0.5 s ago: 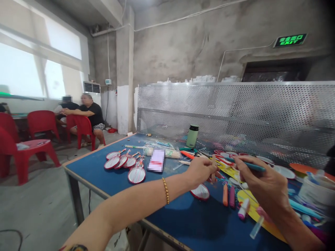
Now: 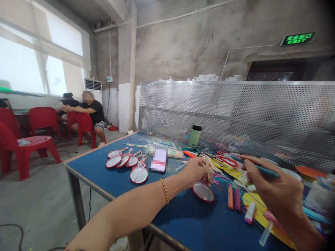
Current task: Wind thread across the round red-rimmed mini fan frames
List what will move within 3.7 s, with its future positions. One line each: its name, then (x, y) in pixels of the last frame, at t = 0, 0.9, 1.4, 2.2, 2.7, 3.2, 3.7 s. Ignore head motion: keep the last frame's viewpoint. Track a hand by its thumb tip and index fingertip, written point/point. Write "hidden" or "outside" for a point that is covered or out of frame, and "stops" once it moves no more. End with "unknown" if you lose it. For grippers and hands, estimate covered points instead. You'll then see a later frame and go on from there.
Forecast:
teal pen-shaped tool: (260, 169) (253, 170) (249, 170) (253, 173) (248, 176) stops
small wooden stick: (208, 171) (212, 177) (212, 177) (213, 177) stops
left hand: (212, 172)/(211, 168) (215, 174)/(214, 176) (216, 176)/(214, 176) (216, 174)/(215, 177) (222, 174)/(217, 180) (221, 175)/(218, 180) (218, 175)/(217, 178)
right hand: (245, 162)/(241, 158) (237, 163)/(235, 163) (236, 166)/(233, 163) (234, 166)/(231, 166) (234, 169)/(229, 171) stops

